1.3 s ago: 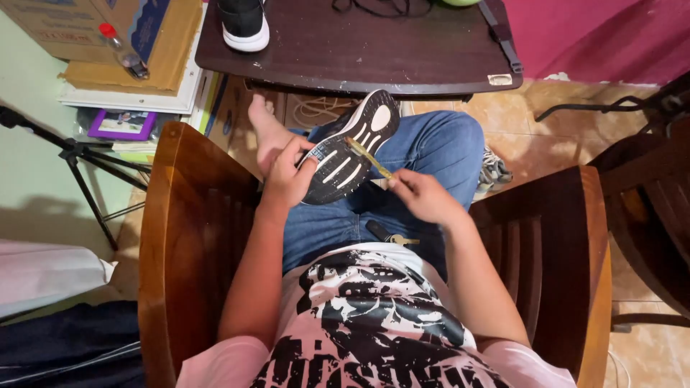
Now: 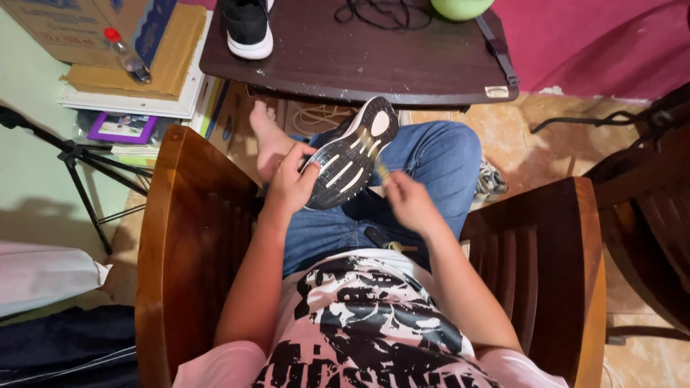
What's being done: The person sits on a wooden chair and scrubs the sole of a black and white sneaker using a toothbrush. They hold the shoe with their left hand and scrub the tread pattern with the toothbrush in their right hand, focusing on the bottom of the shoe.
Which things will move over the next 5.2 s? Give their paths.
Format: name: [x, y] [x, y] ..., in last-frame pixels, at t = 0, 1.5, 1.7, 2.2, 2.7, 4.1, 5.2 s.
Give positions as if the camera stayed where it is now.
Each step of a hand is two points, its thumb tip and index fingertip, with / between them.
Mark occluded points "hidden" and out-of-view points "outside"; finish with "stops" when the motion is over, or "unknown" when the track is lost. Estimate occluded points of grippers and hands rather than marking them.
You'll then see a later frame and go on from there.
yellow toothbrush: [378, 165] [388, 163] [390, 169] [384, 179] [392, 172] [378, 181] [384, 176]
left hand: [318, 164]/[318, 155] [312, 162]/[313, 153] [313, 163]/[313, 154] [311, 162]/[311, 155] stops
right hand: [385, 185]/[385, 188] [399, 186]/[398, 188] [403, 188]/[399, 189] [400, 196]/[396, 196] [405, 188]/[402, 190] [396, 199]/[394, 202] [400, 195]/[397, 197]

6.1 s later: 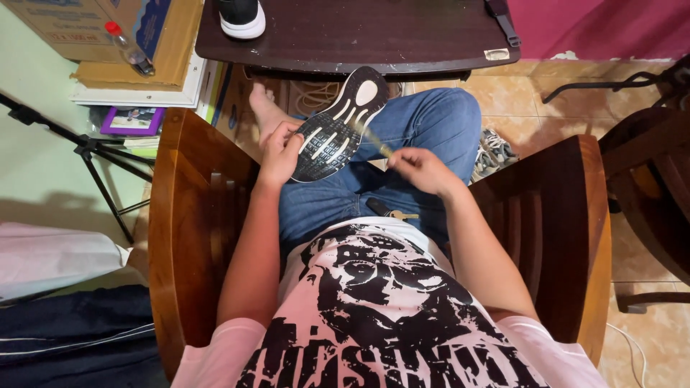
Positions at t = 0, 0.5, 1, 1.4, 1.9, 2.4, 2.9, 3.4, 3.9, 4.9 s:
black and white sneaker: [337, 126] [342, 125] [343, 126] [342, 127] [347, 127] [345, 126] [351, 128] [355, 127] [350, 127] [355, 125]
yellow toothbrush: [378, 144] [381, 152] [377, 143] [375, 154] [384, 153] [370, 143] [366, 143] [364, 138] [382, 145] [355, 134]
left hand: [302, 136]/[303, 130] [307, 135]/[308, 128] [309, 133]/[308, 124] [305, 138]/[305, 132] [309, 140]/[309, 133] [303, 138]/[309, 131] [310, 140]/[315, 131] [316, 139]/[322, 132] [309, 139]/[315, 132] [318, 142]/[329, 132]
right hand: [392, 162]/[389, 166] [400, 164]/[398, 166] [394, 158]/[390, 162] [394, 171]/[391, 174] [403, 168]/[401, 168] [391, 159]/[390, 161] [384, 158]/[388, 164] [383, 156]/[381, 161] [402, 162]/[396, 167] [374, 154]/[374, 163]

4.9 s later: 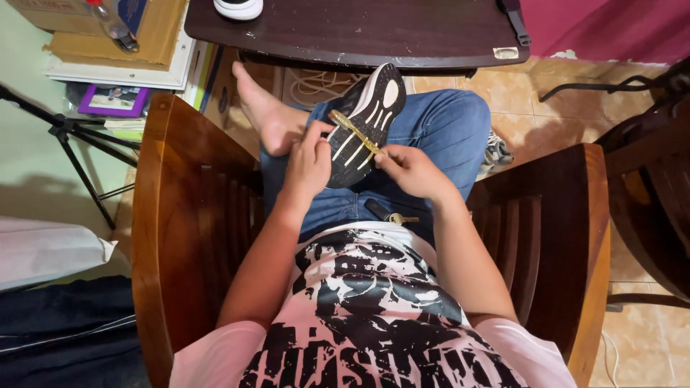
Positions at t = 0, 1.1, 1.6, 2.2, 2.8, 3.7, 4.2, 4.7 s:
yellow toothbrush: [360, 135] [363, 144] [378, 155] [366, 151] [374, 153] [370, 164] [383, 160] [378, 156]
left hand: [321, 142]/[332, 131] [322, 144]/[333, 135] [314, 140]/[325, 132] [312, 140]/[324, 131] [305, 139]/[316, 131] stops
right hand: [379, 158]/[378, 167] [381, 168]/[380, 176] [396, 173]/[393, 178] [385, 172]/[380, 174] [387, 169]/[386, 172] [393, 172]/[388, 180] [404, 167]/[402, 178] [397, 165]/[395, 175]

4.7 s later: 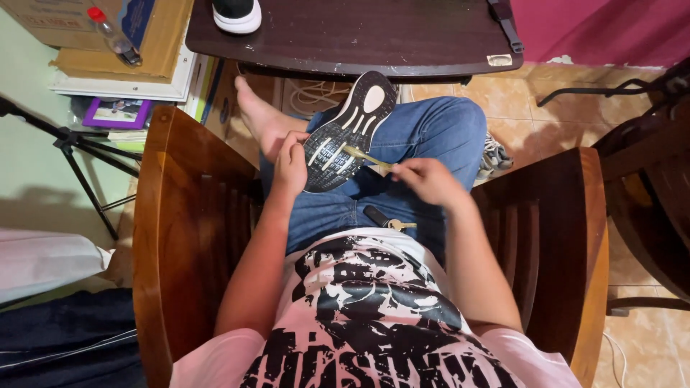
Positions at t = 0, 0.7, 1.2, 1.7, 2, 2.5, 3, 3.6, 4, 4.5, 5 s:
yellow toothbrush: [374, 161] [367, 161] [377, 162] [384, 165] [355, 147] [381, 153] [364, 147] [351, 146] [378, 156] [366, 161] [357, 159]
left hand: [296, 146]/[309, 137] [296, 144]/[307, 137] [300, 145]/[312, 138] [303, 145]/[314, 138] [307, 148]/[316, 138] [304, 145]/[314, 138] [324, 150]/[333, 142] [316, 146]/[323, 139] [313, 147]/[322, 139] [316, 148]/[326, 138] [322, 147]/[331, 139]
right hand: [394, 169]/[392, 178] [388, 170]/[388, 180] [399, 170]/[400, 181] [407, 172]/[408, 184] [375, 157]/[380, 172] [401, 164]/[401, 177] [384, 163]/[382, 177] [369, 162]/[369, 176] [397, 164]/[397, 178] [386, 170]/[386, 184] [380, 172]/[379, 188]

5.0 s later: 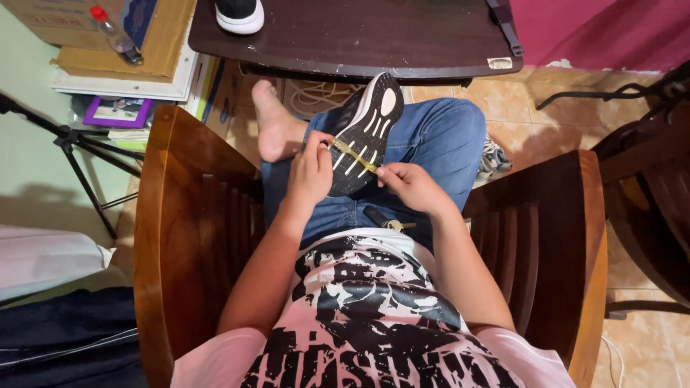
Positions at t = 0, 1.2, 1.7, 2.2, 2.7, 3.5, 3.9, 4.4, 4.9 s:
yellow toothbrush: [358, 158] [365, 158] [403, 156] [407, 167] [399, 171] [363, 153] [401, 161] [478, 113] [382, 145]
left hand: [323, 146]/[332, 139] [320, 145]/[328, 139] [314, 144]/[324, 138] [313, 145]/[323, 138] [313, 145]/[323, 138] [321, 146]/[329, 139] [314, 145]/[323, 138] [306, 143]/[318, 136] [302, 142]/[314, 135]
right hand: [380, 172]/[379, 187] [387, 171]/[386, 187] [422, 166]/[424, 182] [428, 172]/[430, 185] [419, 177]/[423, 190] [383, 167]/[381, 179] [421, 169]/[423, 181] [473, 136]/[451, 133] [387, 170]/[394, 176]

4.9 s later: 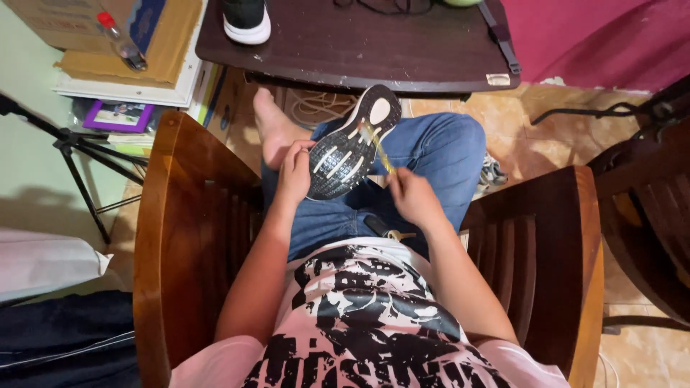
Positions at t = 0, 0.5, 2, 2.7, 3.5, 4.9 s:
black and white sneaker: [351, 143] [350, 142] [348, 143] [349, 143] [350, 144] [350, 110]
yellow toothbrush: [383, 154] [398, 140] [387, 143] [376, 141] [388, 140] [432, 122]
left hand: [304, 149]/[315, 143] [301, 141]/[313, 139] [309, 137]/[312, 137] [310, 140]/[311, 139] [312, 136]/[314, 135] [303, 142]/[292, 107]
right hand: [387, 178]/[394, 185] [398, 168]/[389, 162] [393, 170]/[392, 156] [388, 175]/[384, 165] [390, 174]/[385, 172] [433, 161]/[417, 139]

